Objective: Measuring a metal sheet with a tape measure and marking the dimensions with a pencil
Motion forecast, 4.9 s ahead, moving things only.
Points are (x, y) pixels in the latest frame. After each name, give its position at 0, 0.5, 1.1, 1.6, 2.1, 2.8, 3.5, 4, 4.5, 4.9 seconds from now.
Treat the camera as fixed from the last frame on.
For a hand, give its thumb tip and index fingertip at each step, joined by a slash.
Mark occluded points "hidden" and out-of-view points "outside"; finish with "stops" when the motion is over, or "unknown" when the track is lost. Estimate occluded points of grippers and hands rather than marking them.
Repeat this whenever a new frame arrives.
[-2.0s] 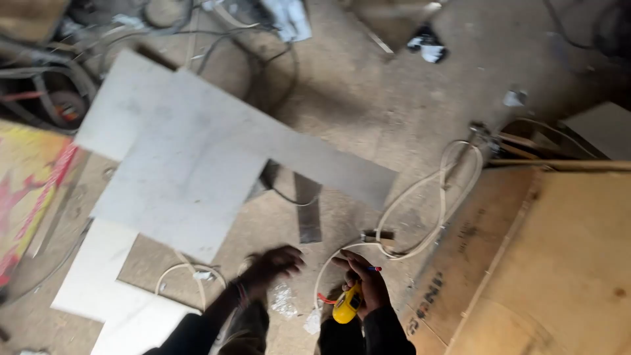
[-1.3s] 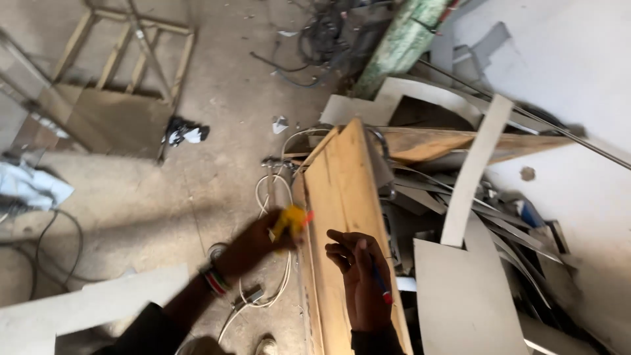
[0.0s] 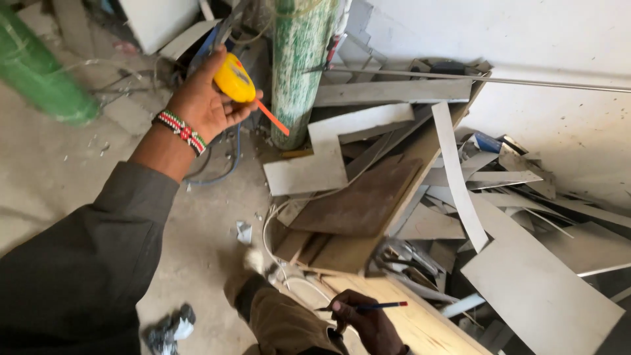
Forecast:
yellow tape measure: (235, 79) outside outside outside outside outside outside outside outside outside
blue pencil with red end: (363, 307) (320, 149) (219, 86) outside outside outside outside outside outside outside
left hand: (222, 51)/(238, 70) outside outside outside outside outside outside outside outside outside
right hand: (331, 303)/(331, 312) (294, 132)/(284, 146) (200, 70)/(196, 88) outside outside outside outside outside outside outside

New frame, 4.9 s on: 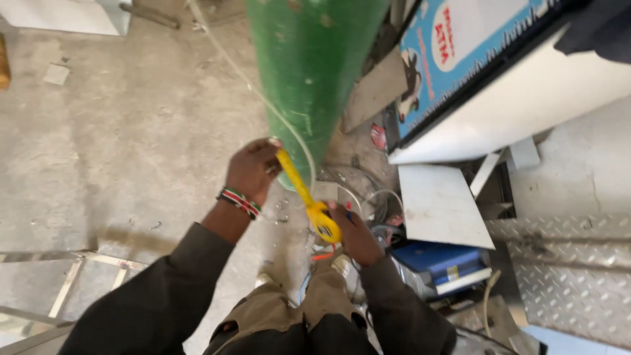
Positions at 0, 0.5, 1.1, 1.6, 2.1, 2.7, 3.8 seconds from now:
yellow tape measure: (324, 224) (260, 250) (162, 62) (176, 5) outside outside outside
blue pencil with red end: (349, 213) (266, 228) (165, 37) outside outside outside outside
left hand: (279, 146)/(275, 143) (81, 19)/(84, 22) (57, 4)/outside outside outside outside outside
right hand: (315, 212)/(312, 206) (237, 241)/(230, 240) (144, 42)/(143, 55) outside outside outside outside

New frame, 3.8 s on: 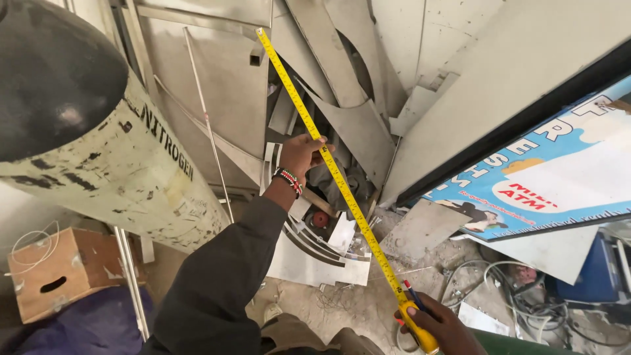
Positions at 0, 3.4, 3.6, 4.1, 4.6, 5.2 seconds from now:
yellow tape measure: (420, 329) outside outside hidden hidden hidden
blue pencil with red end: (415, 299) outside outside hidden hidden hidden
right hand: (408, 307)/(402, 296) outside outside unknown

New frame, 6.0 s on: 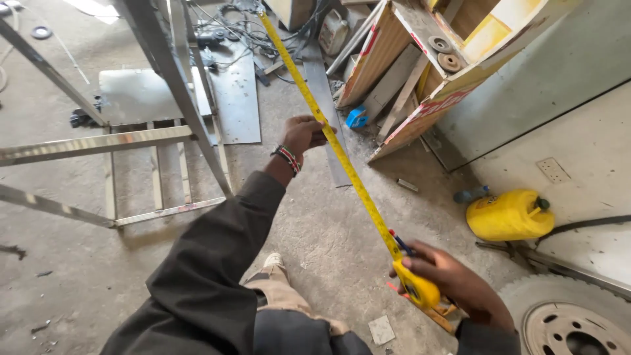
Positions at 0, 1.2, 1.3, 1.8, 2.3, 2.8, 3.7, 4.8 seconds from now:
yellow tape measure: (417, 285) outside outside outside outside outside outside outside
blue pencil with red end: (402, 246) (28, 344) outside outside outside outside outside outside
left hand: (324, 121)/(328, 125) outside outside outside outside outside outside outside
right hand: (405, 263)/(396, 248) outside/(43, 346) outside outside outside outside outside outside

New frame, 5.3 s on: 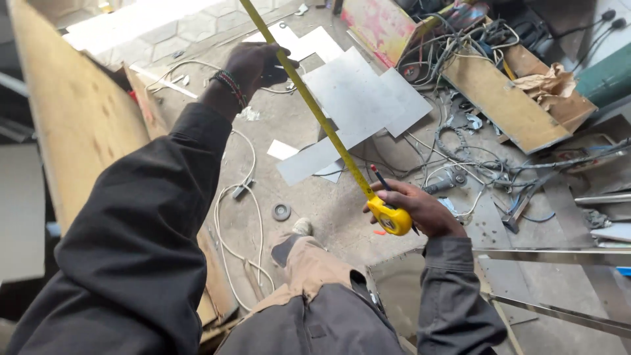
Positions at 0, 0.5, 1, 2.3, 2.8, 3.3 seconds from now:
yellow tape measure: (390, 216) (320, 82) outside outside (320, 12) (309, 11)
blue pencil with red end: (387, 189) (331, 59) outside (350, 14) (339, 75) (345, 91)
left hand: (280, 49)/(289, 55) outside outside (349, 11)/(348, 12) (321, 24)/(319, 23) (310, 35)/(309, 37)
right hand: (380, 195)/(370, 190) (320, 44)/(311, 55) outside (354, 5)/(356, 19) (350, 77)/(346, 81) (353, 91)/(353, 91)

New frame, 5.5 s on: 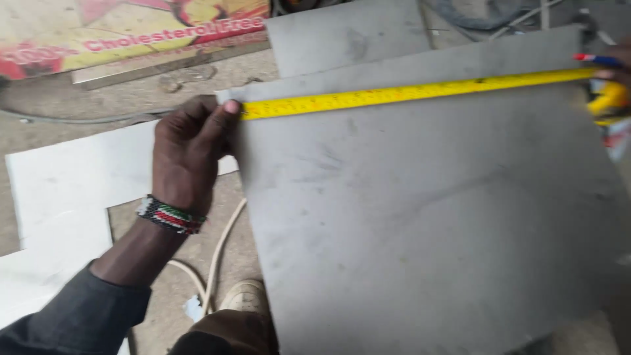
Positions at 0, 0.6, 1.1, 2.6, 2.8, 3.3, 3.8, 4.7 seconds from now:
yellow tape measure: (611, 101) (450, 107) (430, 104) (442, 103) (438, 104) (435, 105) (432, 105) (430, 105)
blue pencil with red end: (603, 61) outside (525, 172) (545, 180) (539, 180) (534, 188) (541, 169) (561, 175)
grey L-shaped metal sheet: (429, 192) (420, 210) (413, 209) (406, 207) (406, 206) (408, 209) (404, 206) (404, 204)
left hand: (234, 104)/(230, 129) (252, 110)/(241, 132) (249, 110)/(247, 121) (249, 114)/(239, 126) stops
right hand: (593, 72)/(585, 77) outside/(624, 110) (439, 180)/(430, 170) (469, 170)/(453, 174) (462, 171)/(449, 177) (459, 173)/(446, 180) (471, 176)/(455, 188) (483, 179)/(462, 190)

